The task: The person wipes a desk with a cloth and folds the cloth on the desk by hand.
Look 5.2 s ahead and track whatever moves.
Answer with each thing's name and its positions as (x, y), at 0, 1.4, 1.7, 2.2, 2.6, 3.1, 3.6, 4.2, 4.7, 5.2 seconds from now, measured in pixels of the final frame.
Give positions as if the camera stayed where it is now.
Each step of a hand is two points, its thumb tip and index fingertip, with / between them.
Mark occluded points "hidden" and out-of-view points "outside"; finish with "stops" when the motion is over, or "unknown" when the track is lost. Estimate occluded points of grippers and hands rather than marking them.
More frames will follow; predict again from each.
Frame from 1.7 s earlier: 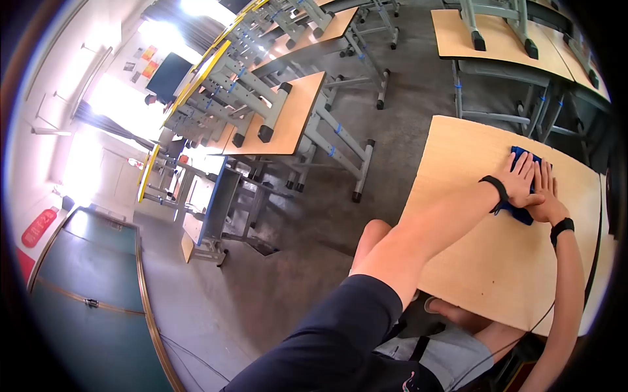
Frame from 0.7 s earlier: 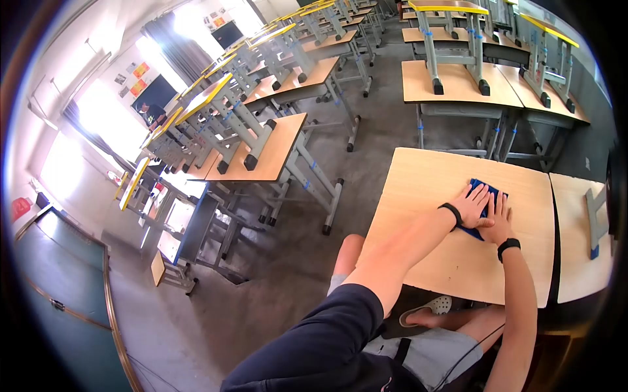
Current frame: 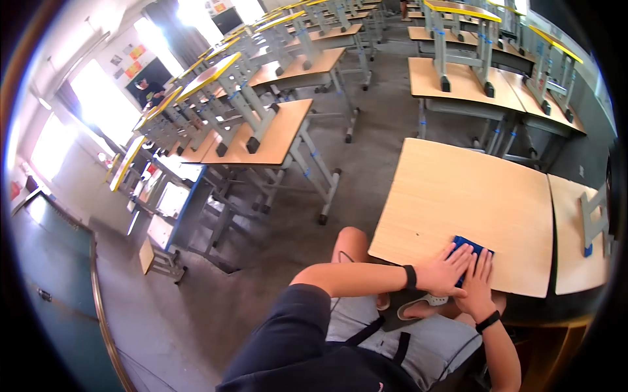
blue cloth: (469, 260) (477, 185) (475, 184) (441, 247) (435, 246) (439, 198) (442, 185) (433, 244) (436, 214) (436, 186)
left hand: (461, 292)/(465, 251) (496, 192)/(486, 170) (497, 187)/(487, 164) (449, 265)/(447, 226) (440, 276)/(436, 236) (457, 214)/(441, 186) (457, 189)/(446, 166) (434, 278)/(433, 237) (451, 227)/(437, 198) (446, 198)/(440, 174)
right hand: (451, 285)/(472, 253) (483, 200)/(490, 171) (484, 191)/(491, 167) (444, 260)/(456, 228) (423, 281)/(444, 236) (441, 215)/(449, 183) (443, 189)/(452, 165) (427, 268)/(441, 236) (437, 228)/(446, 194) (436, 195)/(447, 173)

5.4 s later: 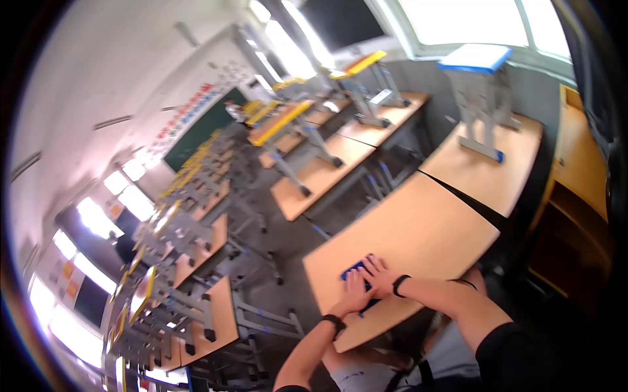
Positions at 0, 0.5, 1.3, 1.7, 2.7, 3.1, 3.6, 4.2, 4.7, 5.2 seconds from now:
blue cloth: (361, 284) (383, 301) (360, 257) (364, 266) (370, 286) (359, 262) (378, 281) (399, 296) (392, 259) (390, 245)
left hand: (375, 288)/(358, 270) (403, 328)/(378, 300) (379, 273)/(352, 249) (389, 290)/(361, 262) (393, 304)/(365, 279) (386, 274)/(356, 252) (404, 307)/(376, 273) (419, 334)/(402, 293) (410, 278)/(393, 247) (404, 267)/(390, 243)
right hand: (368, 291)/(362, 268) (394, 319)/(384, 295) (372, 266)/(360, 242) (378, 281)/(366, 254) (383, 298)/(366, 271) (378, 265)/(357, 247) (392, 295)/(381, 268) (410, 321)/(403, 285) (403, 269)/(392, 245) (405, 252)/(403, 236)

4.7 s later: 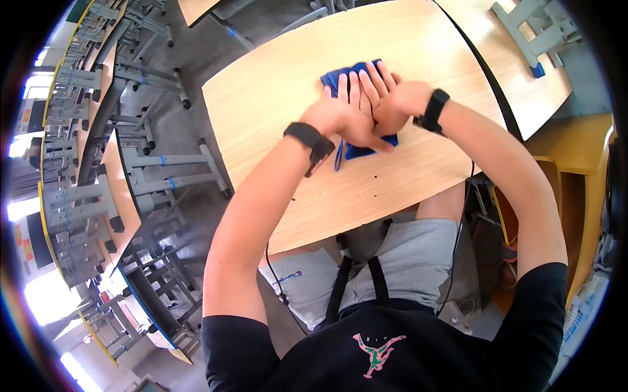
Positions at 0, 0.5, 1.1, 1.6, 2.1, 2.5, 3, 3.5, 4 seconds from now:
blue cloth: (358, 106) (359, 82) (356, 69) (353, 65) (355, 99) (356, 128) (357, 172) (355, 148) (350, 149)
left hand: (386, 153)/(363, 86) (382, 133)/(357, 77) (382, 112)/(349, 58) (386, 116)/(352, 49) (385, 191)/(373, 126) (382, 177)/(374, 126) (386, 183)/(365, 170) (381, 156)/(368, 138) (380, 204)/(357, 144)
right hand: (371, 129)/(360, 81) (384, 103)/(380, 73) (375, 99)/(364, 52) (367, 87)/(359, 45) (371, 174)/(376, 125) (377, 175)/(379, 128) (377, 181)/(371, 145) (368, 144)/(369, 132) (361, 181)/(360, 134)

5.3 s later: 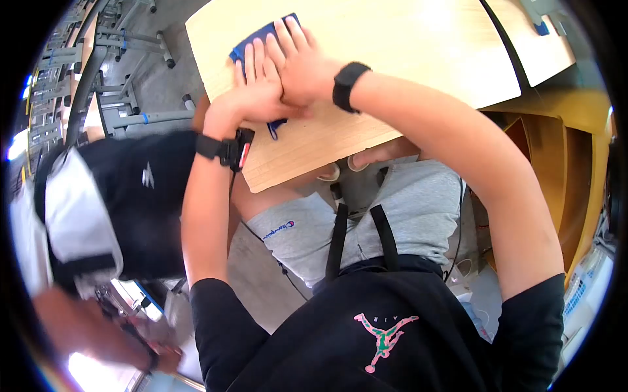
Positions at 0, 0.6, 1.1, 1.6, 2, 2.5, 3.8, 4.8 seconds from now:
blue cloth: (269, 65) (252, 22) (274, 48) (351, 102) (344, 33) outside (399, 25) (427, 28)
left hand: (305, 118)/(264, 46) (281, 35)/outside (322, 97)/(268, 29) (395, 183)/(355, 96) (383, 85)/(343, 11) (363, 23)/outside (438, 92)/(406, 15) (433, 86)/(427, 9)
right hand: (279, 80)/(268, 40) (269, 25)/outside (298, 59)/(278, 22) (369, 146)/(364, 89) (362, 54)/(352, 3) outside (413, 62)/(410, 13) (427, 48)/(440, 10)

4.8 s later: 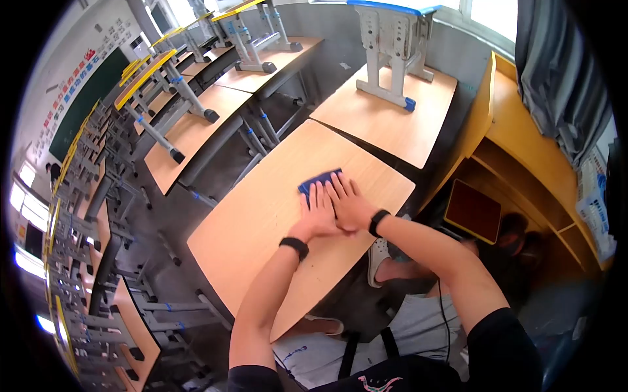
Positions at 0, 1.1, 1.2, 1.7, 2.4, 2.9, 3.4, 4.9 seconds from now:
blue cloth: (325, 196) (357, 199) (351, 219) (340, 214) (289, 153) (313, 153) (348, 212) (348, 231)
left hand: (348, 230)/(319, 181) (386, 228)/(353, 191) (382, 254)/(350, 216) (379, 244)/(339, 211) (325, 166)/(293, 140) (322, 191)/(307, 147) (370, 254)/(346, 200) (265, 327)/(273, 319)
right hand: (333, 208)/(326, 177) (371, 217)/(357, 181) (367, 243)/(352, 204) (359, 241)/(335, 202) (306, 156)/(292, 139) (311, 162)/(310, 145) (353, 230)/(352, 196) (363, 231)/(351, 217)

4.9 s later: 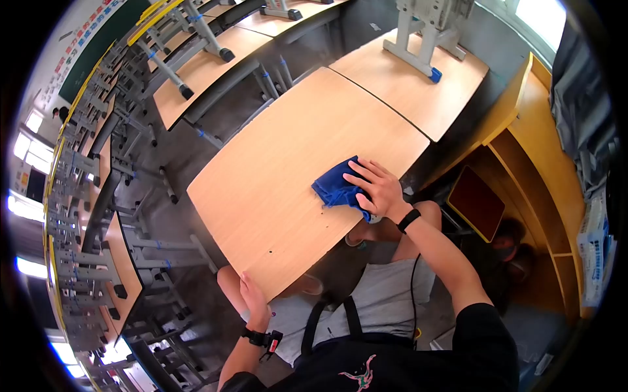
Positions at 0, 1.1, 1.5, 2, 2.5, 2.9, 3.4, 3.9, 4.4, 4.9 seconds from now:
blue cloth: (343, 187) (216, 218) (217, 176) (326, 83) (380, 112) (357, 170) (256, 255) (215, 205) (249, 136) (366, 89)
right hand: (358, 191)/(349, 174) (218, 232)/(209, 202) (215, 181)/(210, 161) (326, 86)/(326, 72) (384, 119)/(385, 101) (360, 186)/(363, 159) (266, 273)/(253, 243) (216, 218)/(211, 189) (247, 137)/(247, 119) (372, 95)/(374, 79)

